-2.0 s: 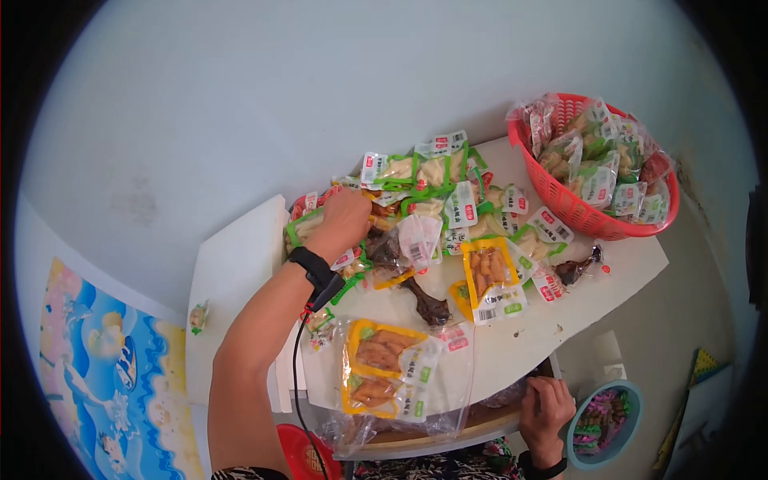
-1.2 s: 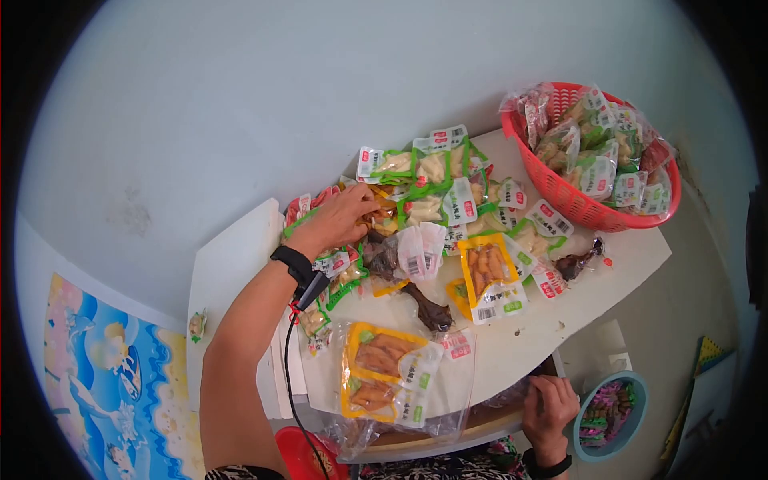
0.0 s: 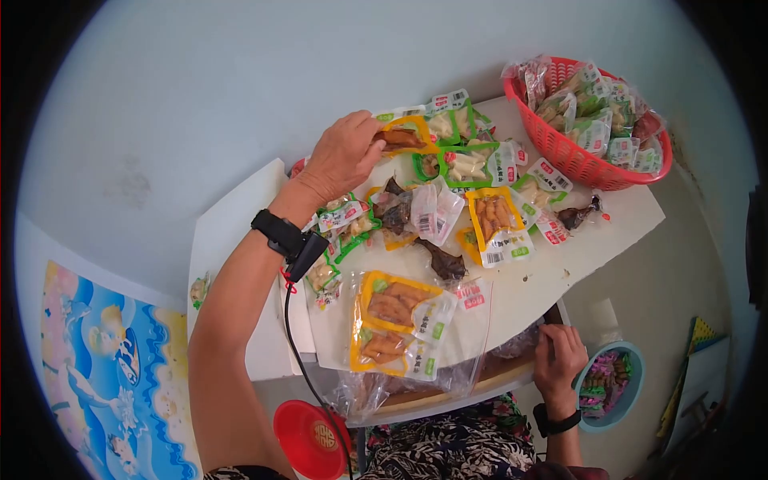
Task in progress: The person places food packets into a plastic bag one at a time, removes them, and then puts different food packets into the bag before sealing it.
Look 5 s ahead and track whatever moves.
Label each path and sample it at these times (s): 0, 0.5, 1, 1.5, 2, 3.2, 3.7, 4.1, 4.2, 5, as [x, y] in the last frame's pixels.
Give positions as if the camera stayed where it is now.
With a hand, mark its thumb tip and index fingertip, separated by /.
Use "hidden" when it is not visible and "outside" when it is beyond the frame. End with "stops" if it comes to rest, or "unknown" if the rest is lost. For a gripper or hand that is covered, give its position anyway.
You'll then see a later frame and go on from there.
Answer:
yellow chicken wing packet: [402, 136] [506, 200] [534, 243] [534, 243] [524, 235] [413, 394] [438, 410] [546, 376] [547, 372] [526, 371]
yellow chicken wing packet: hidden [493, 238] [498, 273] stops
left hand: [378, 145]/[378, 134] [457, 225]/[479, 215] [444, 329]/[479, 315] [401, 398]/[407, 379] [403, 392]/[410, 377] [381, 356]/[432, 322] [442, 405]/[442, 344] [468, 389]/[444, 362] [484, 381]/[463, 360] [459, 359]/[458, 353]
right hand: [546, 337]/[546, 330] [547, 338]/[547, 334] [550, 337]/[553, 331] [541, 272]/[563, 253] [532, 256]/[560, 224] [471, 413]/[458, 416] [476, 410]/[480, 382] [576, 375]/[575, 361] [574, 376]/[572, 360] [565, 377]/[557, 361]

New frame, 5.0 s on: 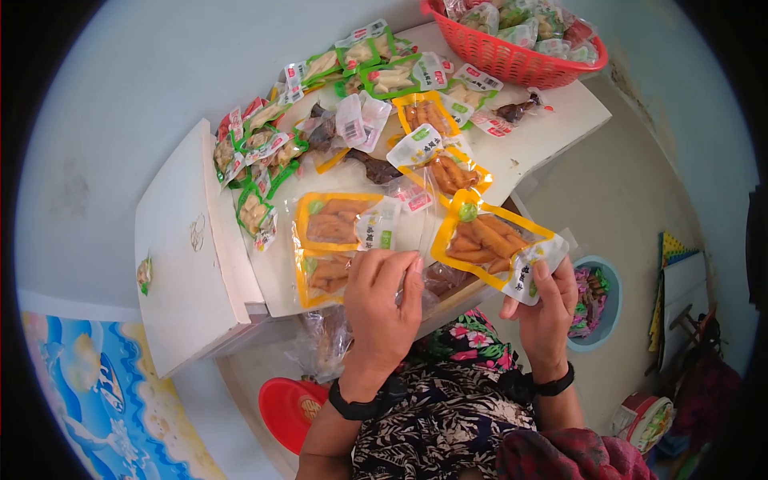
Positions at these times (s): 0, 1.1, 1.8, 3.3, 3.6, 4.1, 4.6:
clear zip plastic bag: [362, 242] [211, 299] [196, 278] [242, 263] [241, 266] [253, 270] [194, 298]
yellow chicken wing packet: [496, 246] [328, 279] [290, 279] [286, 280] [283, 279] [284, 282] [255, 297]
yellow chicken wing packet: [442, 166] [442, 166] [442, 166] [452, 247] [466, 262] [432, 266] [347, 241]
left hand: [416, 262]/[412, 256] [398, 302]/[391, 279] [386, 283]/[379, 275] [392, 287]/[386, 281] [388, 290]/[382, 284] [385, 294]/[378, 286] [383, 294]/[376, 283]
right hand: [544, 261]/[529, 246] [408, 282]/[405, 282] [394, 277]/[387, 271] [440, 220]/[451, 187] [482, 237]/[485, 231] [467, 249]/[463, 246] [374, 242]/[377, 221]

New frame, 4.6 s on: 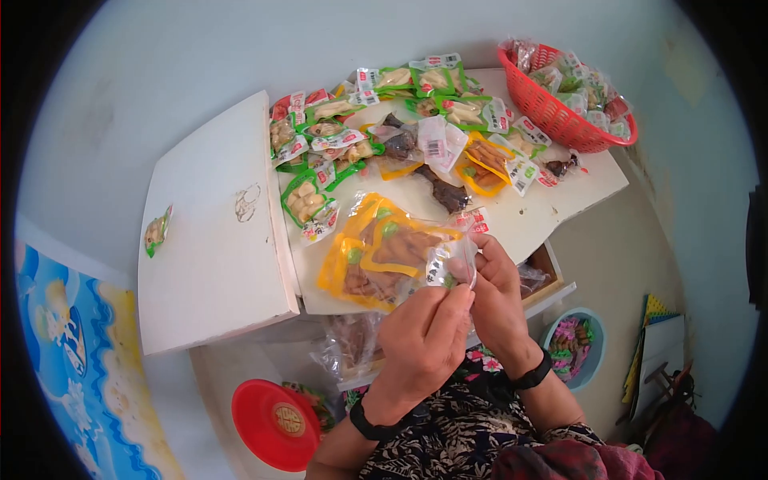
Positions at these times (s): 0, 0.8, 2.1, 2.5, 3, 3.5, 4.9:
yellow chicken wing packet: [366, 280] [370, 274] [384, 263] [388, 265] [389, 266] [393, 267] hidden
yellow chicken wing packet: [414, 250] [392, 234] [400, 219] [399, 219] [400, 219] [404, 219] [375, 229]
yellow chicken wing packet: [499, 161] [499, 161] [499, 161] [502, 164] [511, 200] [518, 233] [393, 279]
left hand: [466, 300]/[468, 288] [459, 298]/[458, 290] [447, 294]/[444, 289] [444, 291]/[439, 286] [444, 293]/[439, 287] [443, 297]/[434, 288] [476, 306]/[476, 292]
right hand: [454, 253]/[457, 236] [436, 272]/[462, 217] [440, 260]/[446, 252] [532, 185]/[553, 160] [535, 225]/[546, 197] [541, 238]/[540, 236] [424, 263]/[426, 258]

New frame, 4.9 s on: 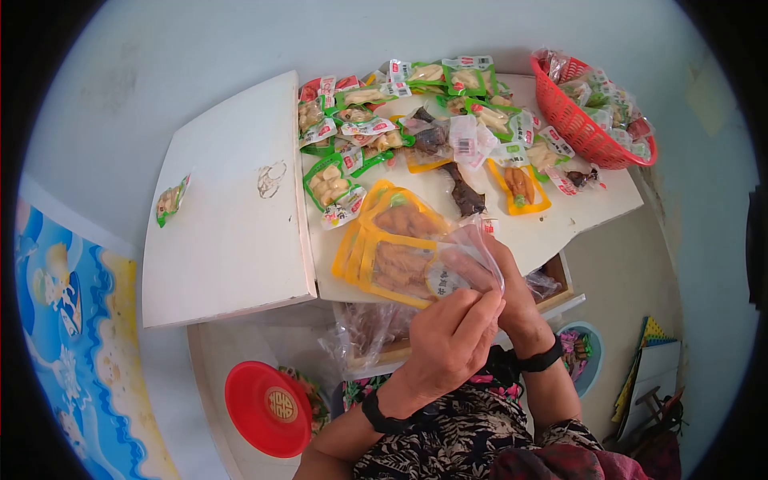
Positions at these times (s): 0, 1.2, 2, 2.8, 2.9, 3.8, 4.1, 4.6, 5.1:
clear zip plastic bag: [414, 246] [414, 248] [413, 216] [415, 262] [420, 247] [443, 201] [444, 206] [443, 187] [463, 187]
left hand: [497, 305]/[499, 291] [429, 297]/[435, 281] [410, 291]/[381, 247] [432, 280]/[390, 216] [433, 273]/[405, 232] [450, 271]/[406, 203] [436, 270]/[399, 209] [449, 248]/[413, 202] [467, 247]/[440, 213]
right hand: [450, 258]/[450, 253] [517, 257]/[517, 234] [471, 188]/[442, 157] [443, 230]/[406, 209] [453, 210]/[431, 177] [470, 256]/[505, 177] [465, 253]/[501, 173] [481, 244]/[503, 187] [463, 276]/[504, 194]

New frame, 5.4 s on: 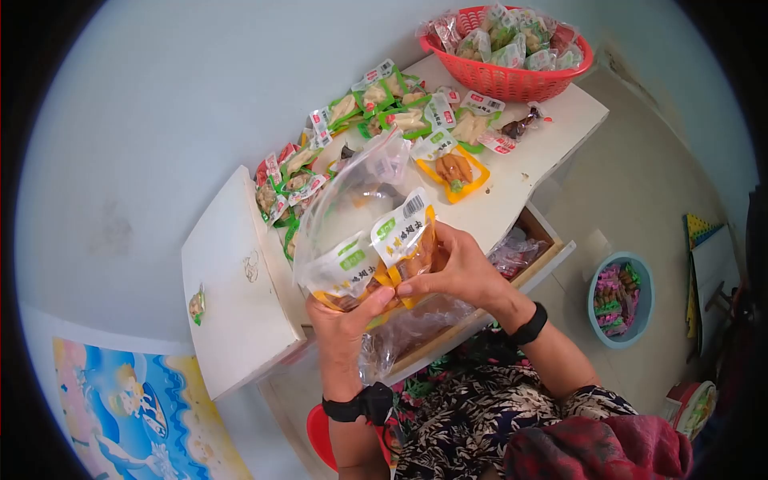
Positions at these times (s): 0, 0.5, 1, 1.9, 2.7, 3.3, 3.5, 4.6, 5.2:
clear zip plastic bag: [366, 234] [365, 254] [359, 239] [359, 241] [375, 242] [353, 258] [358, 268] [330, 253] [324, 232]
left hand: [383, 288]/[361, 258] [376, 286]/[356, 254] [377, 280]/[358, 253] [361, 273]/[336, 242] [325, 287]/[358, 250] [340, 308]/[357, 263] [387, 330]/[367, 274] [355, 304]/[324, 265] [358, 269]/[329, 253]
right hand: [400, 289]/[398, 232] [399, 275]/[394, 237] [376, 265]/[377, 203] [377, 229]/[371, 208] [399, 216]/[408, 211] [371, 226]/[361, 222] [357, 243]/[354, 239] [351, 228]/[337, 210] [382, 283]/[368, 219]

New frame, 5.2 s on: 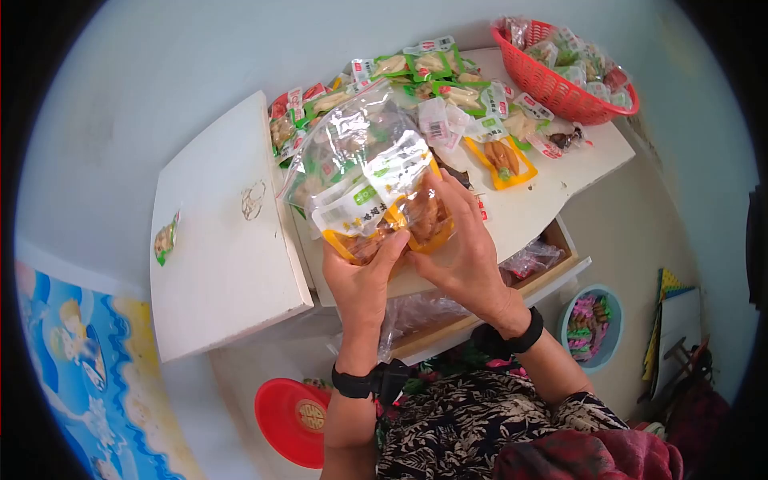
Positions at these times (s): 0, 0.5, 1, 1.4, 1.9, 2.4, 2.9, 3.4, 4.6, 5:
clear zip plastic bag: [370, 178] [371, 188] [387, 193] [395, 202] [401, 190] [403, 203] [417, 199] [479, 197] [405, 193] [413, 182]
left hand: [402, 230]/[363, 205] [400, 247]/[369, 213] [408, 264]/[382, 222] [387, 253]/[359, 209] [286, 216]/[321, 189] [300, 199]/[331, 180] [319, 183]/[304, 145] [438, 138]/[441, 122] [299, 190]/[296, 186] [295, 195]/[290, 191]
right hand: [418, 254]/[435, 175] [422, 257]/[445, 177] [427, 266]/[435, 214] [438, 270]/[436, 222] [436, 265]/[437, 212] [469, 175]/[462, 121] [482, 126]/[470, 120] [485, 132]/[482, 121] [477, 126]/[473, 112] [497, 124]/[498, 99]

